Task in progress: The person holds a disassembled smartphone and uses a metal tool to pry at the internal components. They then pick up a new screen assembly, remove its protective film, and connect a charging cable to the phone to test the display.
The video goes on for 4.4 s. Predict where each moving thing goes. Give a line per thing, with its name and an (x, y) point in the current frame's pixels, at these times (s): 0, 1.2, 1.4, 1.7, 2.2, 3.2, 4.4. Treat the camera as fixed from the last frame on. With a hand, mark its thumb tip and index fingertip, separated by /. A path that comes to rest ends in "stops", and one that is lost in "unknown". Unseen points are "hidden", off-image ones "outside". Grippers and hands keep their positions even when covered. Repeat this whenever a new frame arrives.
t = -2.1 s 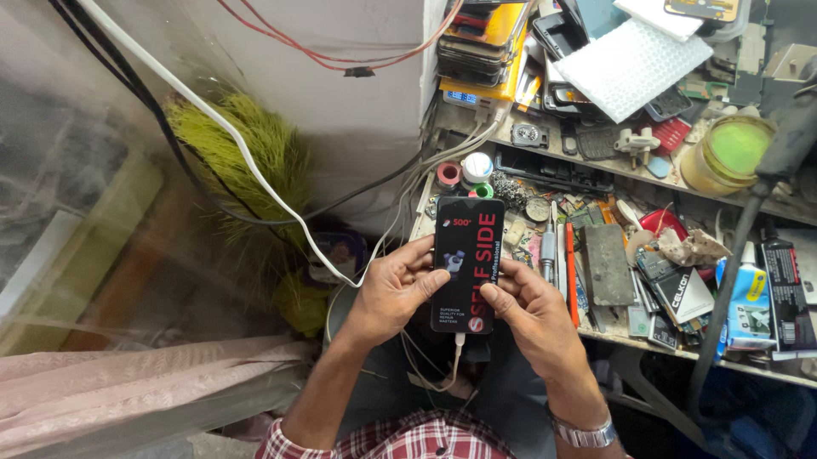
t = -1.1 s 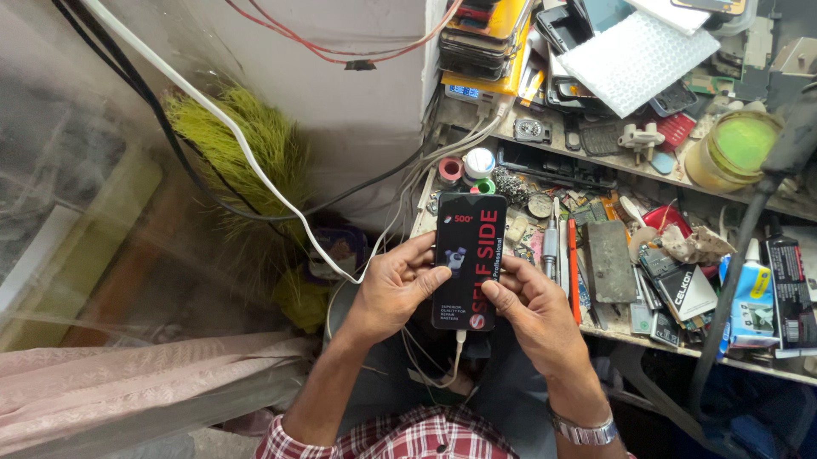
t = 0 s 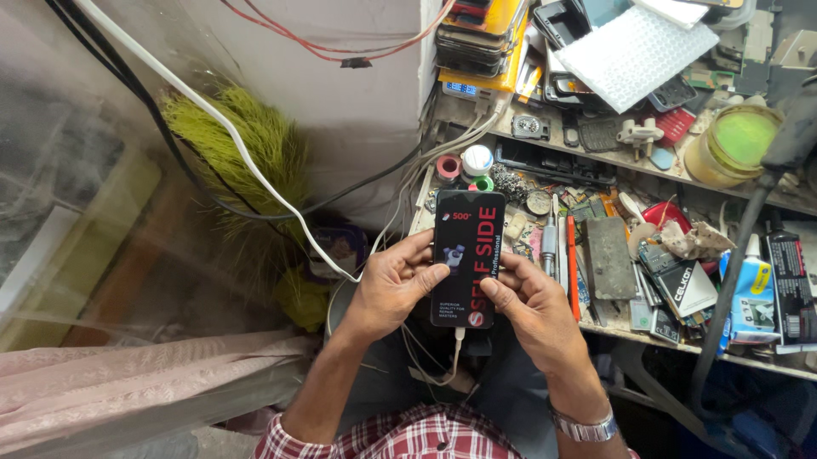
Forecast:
left hand: (444, 270)/(450, 227) (444, 269)/(451, 229) (445, 269)/(452, 227) (445, 270)/(450, 227) (445, 269)/(450, 228) (448, 270)/(443, 220) (484, 323)/(412, 224)
right hand: (489, 283)/(483, 254) (489, 282)/(483, 255) (490, 283)/(484, 255) (490, 283)/(484, 255) (489, 283)/(484, 254) (487, 281)/(484, 253) (502, 264)/(474, 262)

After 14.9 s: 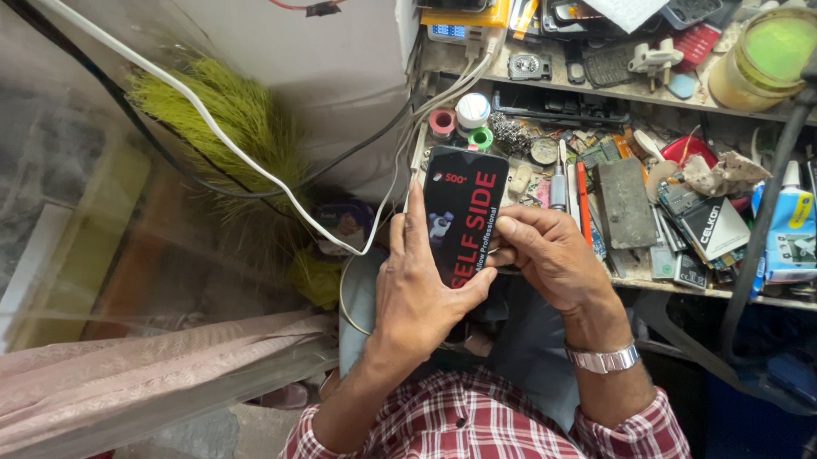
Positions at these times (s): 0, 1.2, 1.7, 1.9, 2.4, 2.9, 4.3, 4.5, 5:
black smartphone with open back: (462, 222) (446, 223) (430, 226) (419, 223) (397, 212) (353, 257) (406, 283) stops
white charging cable: (350, 319) (350, 319) (442, 358) (432, 361) (427, 365) (331, 329) stops
left hand: (490, 274)/(404, 177) (417, 252)/(413, 199) (481, 264)/(382, 186) (467, 245)/(364, 182) (447, 219)/(336, 162) (297, 247)/(403, 203) (391, 277)/(443, 274) (392, 282)/(447, 285) (357, 306)/(451, 268)
right hand: (506, 221)/(484, 222) (475, 279)/(463, 260) (460, 303)/(466, 282) (436, 325)/(447, 284) (429, 321)/(440, 319) (458, 288)/(463, 277) (432, 268)/(427, 245) (440, 268)/(436, 249) (439, 269)/(436, 255)

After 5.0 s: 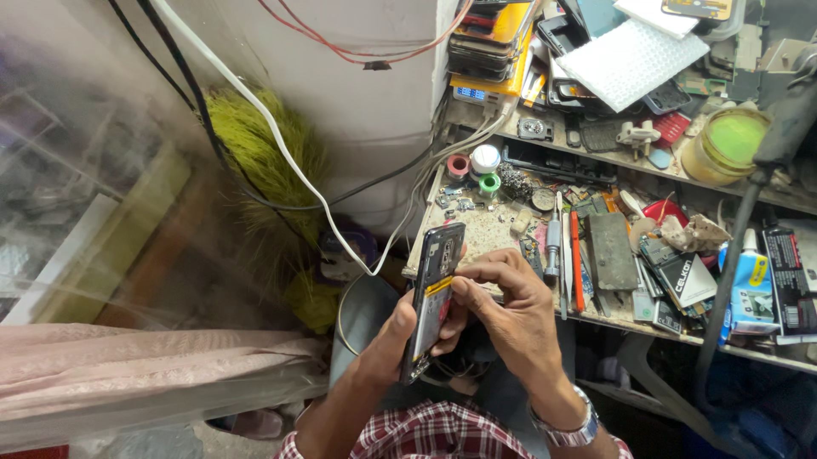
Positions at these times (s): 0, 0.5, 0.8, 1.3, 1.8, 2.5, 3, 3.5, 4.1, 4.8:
black smartphone with open back: (433, 301) (447, 291) (456, 293) (460, 294) (409, 271) (427, 271) (429, 272) (433, 277) (445, 286) (444, 291)
thin metal pry tool: (560, 255) (560, 255) (560, 255) (560, 255) (560, 255) (560, 256) (560, 252) (567, 259) (598, 255) (586, 296)
left hand: (396, 307)/(471, 287) (463, 342)/(450, 243) (470, 353)/(452, 242) (475, 348)/(448, 240) (372, 258)/(448, 222) (400, 264)/(471, 227) (405, 265)/(471, 228) (407, 274)/(478, 232) (420, 289)/(484, 240) (437, 302)/(479, 284)
right hand: (459, 288)/(457, 276) (461, 295)/(453, 277) (466, 297)/(458, 279) (470, 292)/(461, 275) (571, 292)/(596, 272) (554, 297)/(570, 296) (571, 304)/(580, 293) (574, 300)/(586, 304) (533, 283)/(531, 270) (488, 277)/(485, 263)

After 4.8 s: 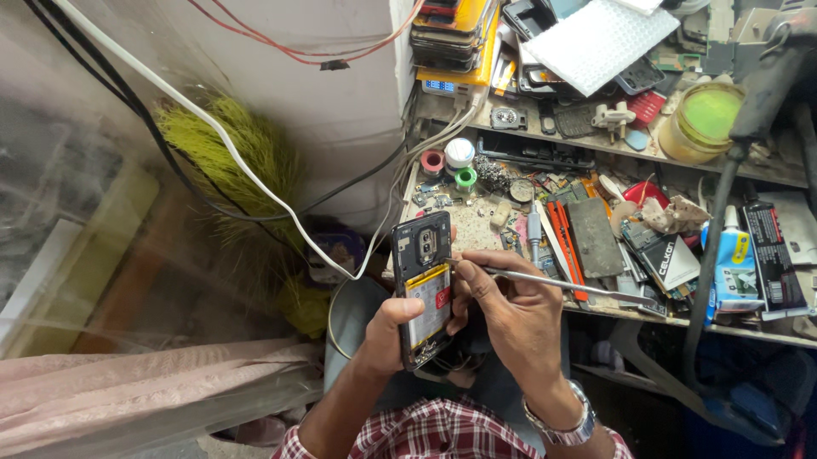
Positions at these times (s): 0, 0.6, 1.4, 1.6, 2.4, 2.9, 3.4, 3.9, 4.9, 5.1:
black smartphone with open back: (424, 289) (419, 296) (408, 276) (406, 280) (397, 277) (392, 263) (397, 268) (399, 270) (403, 270) (379, 264)
thin metal pry tool: (562, 284) (544, 258) (527, 369) (518, 370) (526, 355) (443, 310) (443, 305) (440, 303) (445, 299) (476, 292)
left hand: (416, 301)/(460, 279) (400, 302)/(461, 261) (374, 243)/(436, 216) (370, 246)/(434, 216) (363, 248)/(418, 215) (344, 275)/(391, 196) (361, 295)/(395, 199) (365, 302)/(406, 203) (375, 304)/(408, 202) (335, 280)/(381, 190)
right hand: (464, 272)/(461, 258) (475, 264)/(467, 254) (455, 350)/(458, 336) (448, 349)/(449, 336) (465, 350)/(462, 342) (420, 348)/(420, 342) (423, 344)/(422, 339) (420, 347)/(425, 344) (423, 347)/(428, 344) (451, 327)/(452, 301)

